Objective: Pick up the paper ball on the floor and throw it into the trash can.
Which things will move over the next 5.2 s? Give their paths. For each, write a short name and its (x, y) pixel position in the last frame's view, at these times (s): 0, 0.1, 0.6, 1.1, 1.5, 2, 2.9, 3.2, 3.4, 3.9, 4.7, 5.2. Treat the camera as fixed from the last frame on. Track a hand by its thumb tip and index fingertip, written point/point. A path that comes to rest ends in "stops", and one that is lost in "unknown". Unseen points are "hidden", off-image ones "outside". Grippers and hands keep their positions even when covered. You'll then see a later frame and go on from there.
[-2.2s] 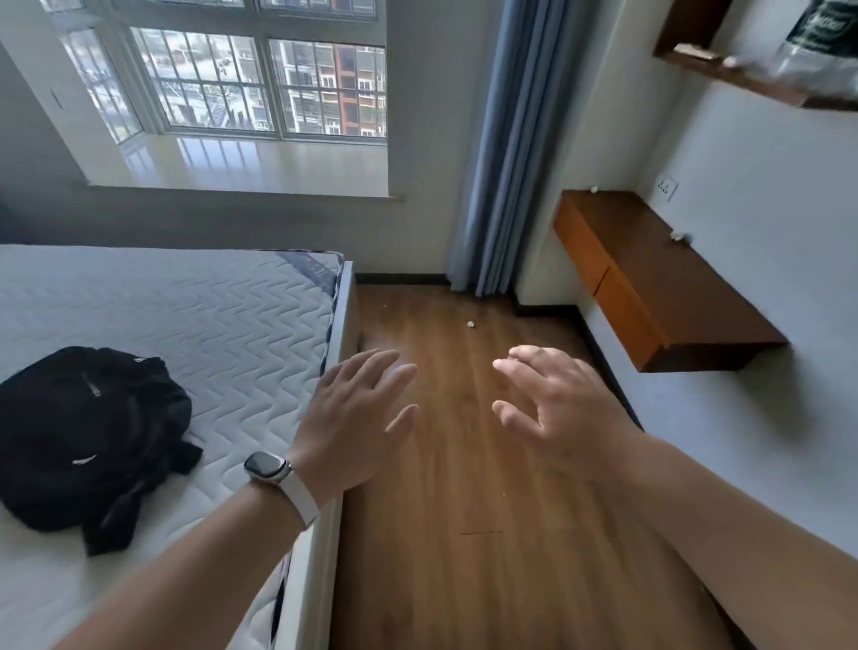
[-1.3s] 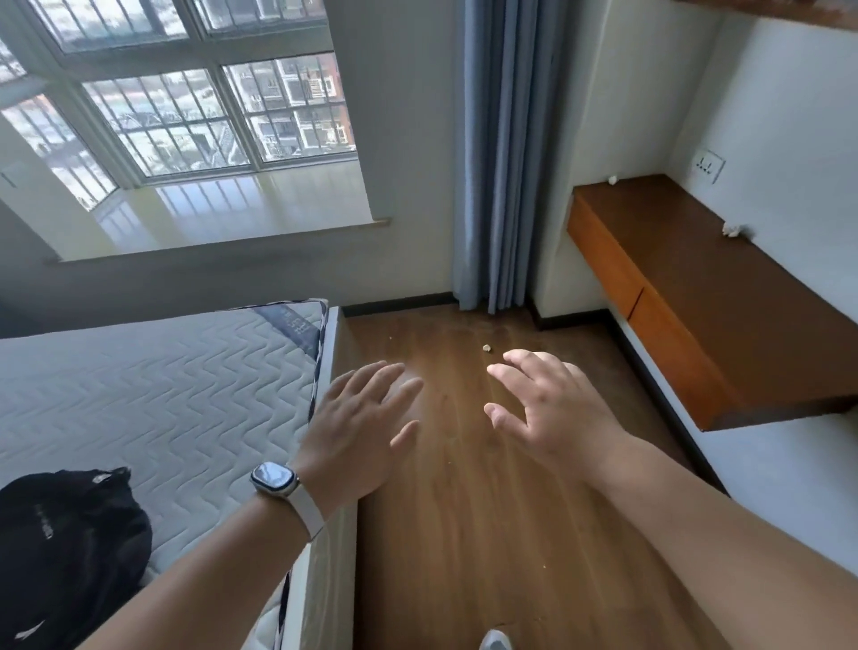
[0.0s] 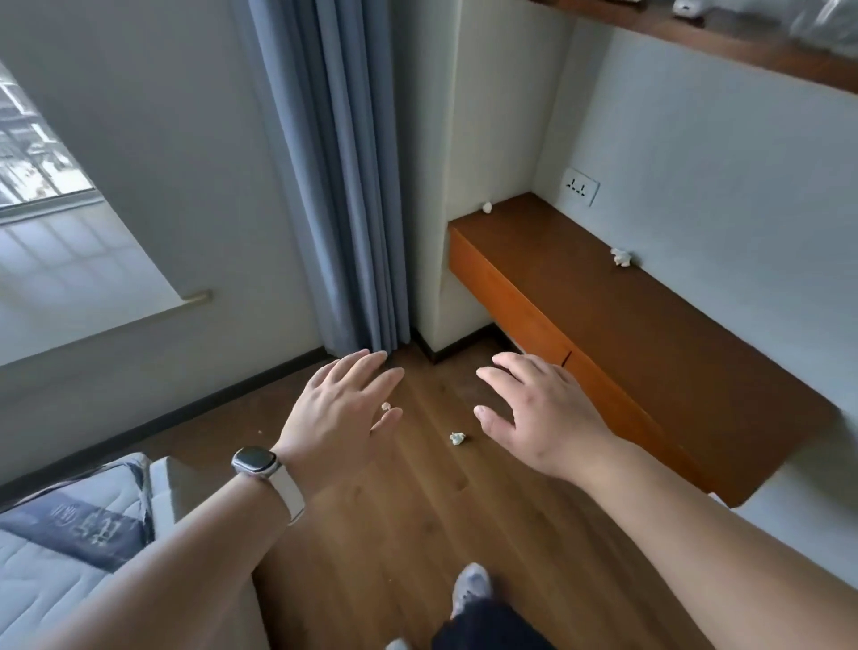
round cream paper ball: (386, 406) (386, 406) (386, 406) (386, 406) (386, 406) (386, 406) (391, 412) (403, 402) (402, 382) (419, 313) (470, 220) (500, 236)
crumpled white paper ball: (457, 438) (457, 438) (457, 438) (457, 438) (457, 438) (457, 438) (451, 446) (450, 429) (453, 411) (479, 336) (532, 267) (557, 303)
left hand: (394, 411)/(390, 377) (400, 390)/(397, 360) (428, 309)/(424, 291) (417, 307)/(418, 294) (415, 366)/(419, 354) (396, 421)/(401, 409) (393, 413)/(393, 407) (404, 403)/(404, 398) (404, 385)/(405, 380) (423, 314)/(425, 308) (471, 221)/(474, 210) (497, 246)/(507, 229)
right hand: (482, 405)/(484, 374) (485, 385)/(488, 361) (493, 294)/(491, 283) (476, 303)/(477, 298) (447, 364)/(453, 363) (445, 429)/(450, 422) (451, 446)/(452, 444) (447, 428)/(448, 426) (451, 411)/(451, 407) (474, 335)/(476, 327) (527, 263)/(531, 253) (548, 290)/(561, 281)

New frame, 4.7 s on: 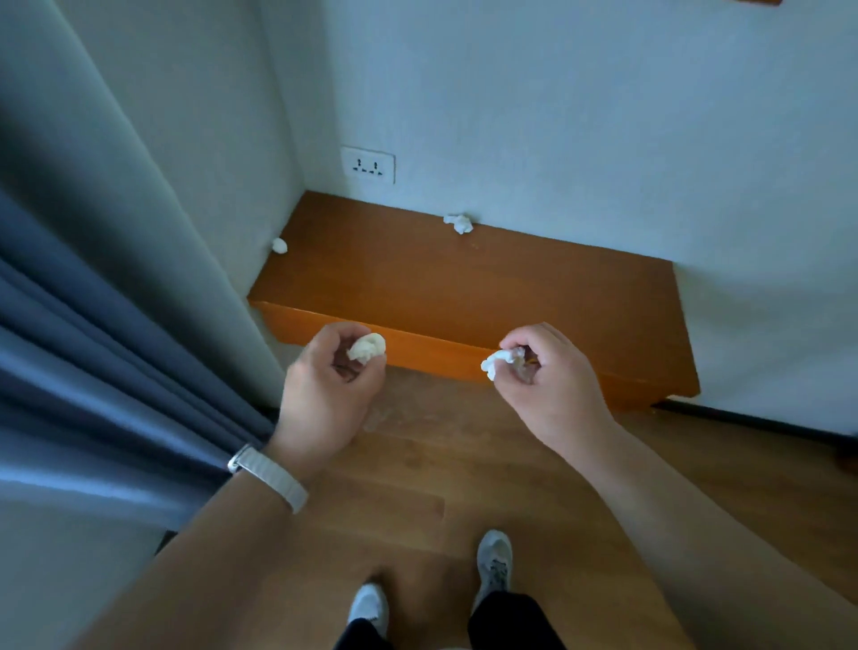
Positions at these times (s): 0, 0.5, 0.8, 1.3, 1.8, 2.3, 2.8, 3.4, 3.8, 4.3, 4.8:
round cream paper ball: (367, 347) (524, 418) (855, 542) outside outside outside outside outside outside outside outside
crumpled white paper ball: (503, 360) (664, 449) outside outside outside outside outside outside outside outside outside
left hand: (379, 353)/(369, 333) (506, 408)/(513, 381) (700, 481)/(720, 457) outside outside outside outside outside outside outside outside
right hand: (502, 365)/(502, 352) (650, 444)/(673, 429) outside outside outside outside outside outside outside outside outside

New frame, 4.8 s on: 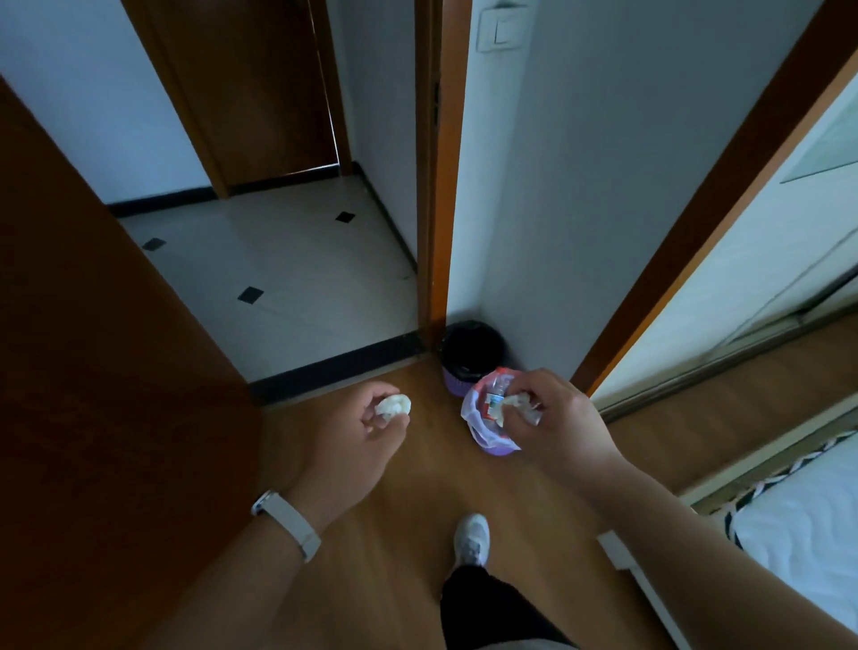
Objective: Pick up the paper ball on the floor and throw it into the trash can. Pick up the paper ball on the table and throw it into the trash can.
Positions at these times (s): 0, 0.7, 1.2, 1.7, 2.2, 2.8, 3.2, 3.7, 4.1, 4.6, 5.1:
round cream paper ball: (393, 406) (451, 241) (447, 219) (448, 261) (454, 346) hidden hidden hidden hidden hidden hidden
crumpled white paper ball: (513, 405) (507, 257) (490, 238) (477, 278) (474, 355) hidden hidden hidden hidden hidden hidden
left hand: (406, 419)/(404, 397) (456, 249)/(457, 238) (449, 225)/(453, 218) (448, 264)/(453, 262) (451, 347)/(454, 346) (453, 335)/(459, 335) (462, 284)/(471, 283) (482, 207)/(498, 204) (533, 225)/(559, 225) (662, 381)/(715, 385) (856, 634)/outside
right hand: (507, 412)/(506, 400) (504, 256)/(503, 251) (488, 239)/(487, 232) (475, 277)/(476, 276) (475, 353)/(476, 354) (472, 351)/(479, 351) (477, 294)/(488, 298) (495, 215)/(519, 218) (540, 238)/(575, 246) (671, 462)/(750, 494) outside

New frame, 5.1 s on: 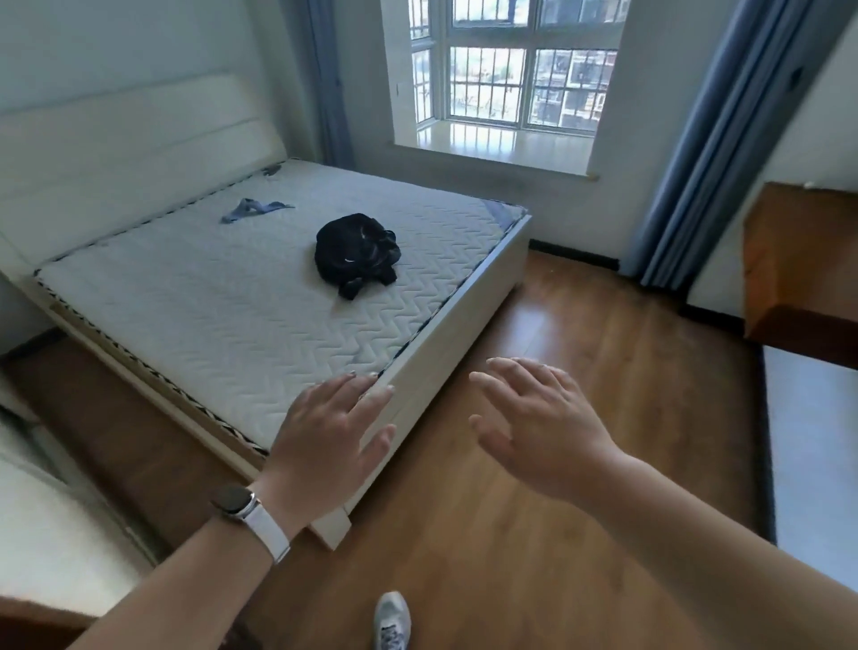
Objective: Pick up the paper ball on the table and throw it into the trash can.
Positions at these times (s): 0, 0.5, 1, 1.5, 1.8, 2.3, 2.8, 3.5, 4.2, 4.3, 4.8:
left hand: (387, 428)/(384, 394) (396, 310)/(402, 294) (437, 265)/(443, 253) (526, 202)/(529, 195) (565, 193)/(569, 185) (579, 164)/(585, 158) (615, 149)/(624, 144) (730, 129)/(737, 127) (793, 134)/(807, 133) (803, 133)/(818, 130) (809, 159)/(822, 157)
right hand: (477, 420)/(480, 381) (459, 315)/(474, 294) (487, 271)/(502, 264) (578, 210)/(588, 209) (614, 194)/(623, 196) (614, 162)/(625, 166) (645, 147)/(658, 152) (753, 139)/(762, 145) (817, 135)/(830, 142) (824, 137)/(840, 144) (837, 166)/(856, 172)

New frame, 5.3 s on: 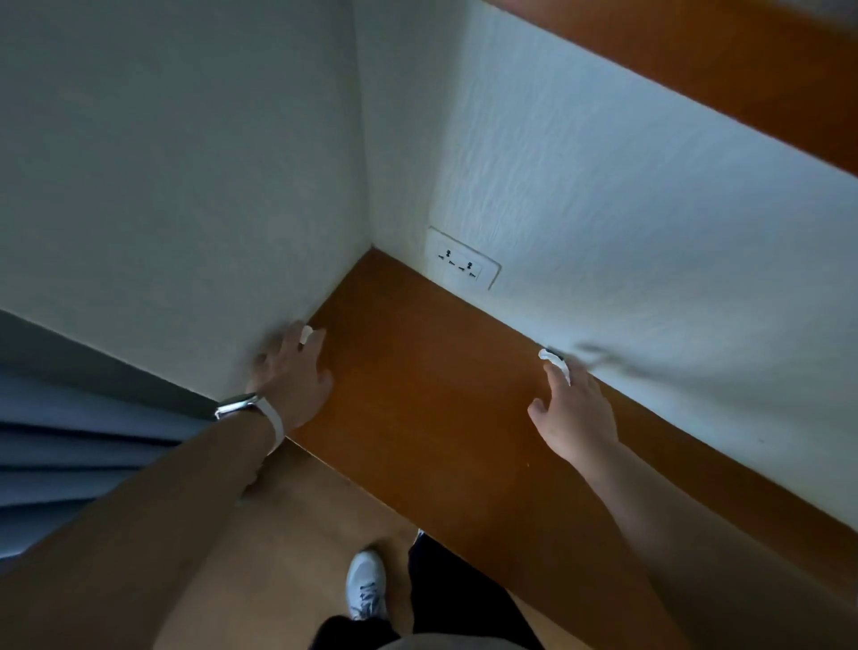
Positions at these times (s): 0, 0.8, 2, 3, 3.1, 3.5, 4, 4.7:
small white paper ball: (306, 334) (343, 382) (541, 578) outside outside outside outside hidden
loosely crumpled white paper ball: (555, 362) (523, 395) (675, 602) outside hidden hidden hidden hidden
left hand: (327, 369)/(319, 331) (351, 388)/(349, 370) (563, 623)/(563, 568) outside outside outside outside unknown
right hand: (536, 396)/(549, 363) (521, 410)/(520, 385) outside/(682, 614) unknown

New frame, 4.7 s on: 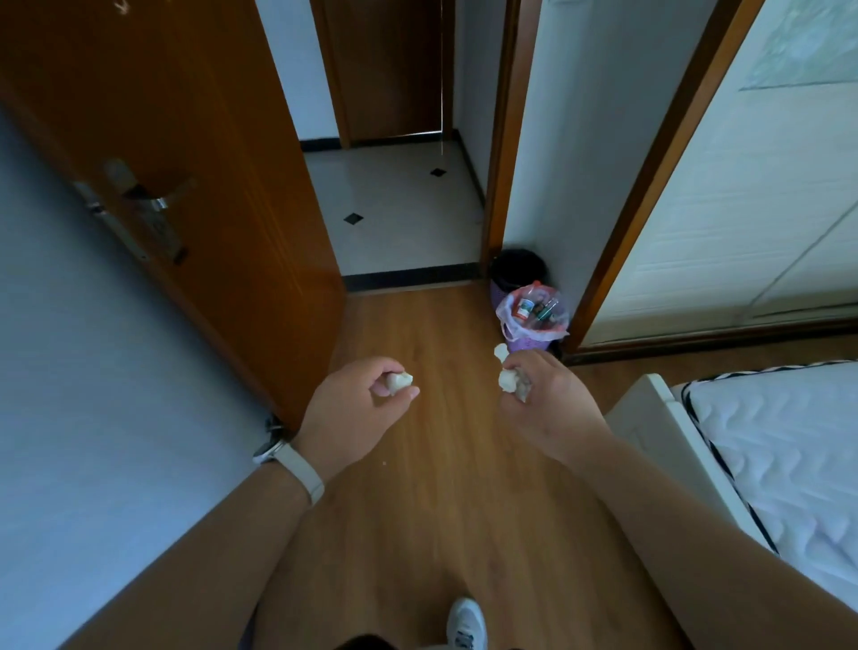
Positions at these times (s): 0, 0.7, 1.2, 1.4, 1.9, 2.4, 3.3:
small white paper ball: (399, 382) (423, 234) (427, 169) (440, 166) (489, 134) (506, 139) (499, 260)
loosely crumpled white paper ball: (509, 375) (499, 235) (492, 180) (500, 178) (533, 147) (541, 152) (516, 267)
left hand: (414, 391)/(407, 373) (430, 240)/(429, 234) (433, 176)/(431, 169) (445, 171)/(443, 166) (493, 137)/(492, 134) (507, 143)/(508, 141) (500, 260)/(501, 260)
right hand: (501, 398)/(502, 373) (490, 244)/(493, 228) (486, 187)/(488, 178) (497, 183)/(499, 176) (530, 151)/(533, 146) (534, 154)/(541, 152) (513, 267)/(520, 266)

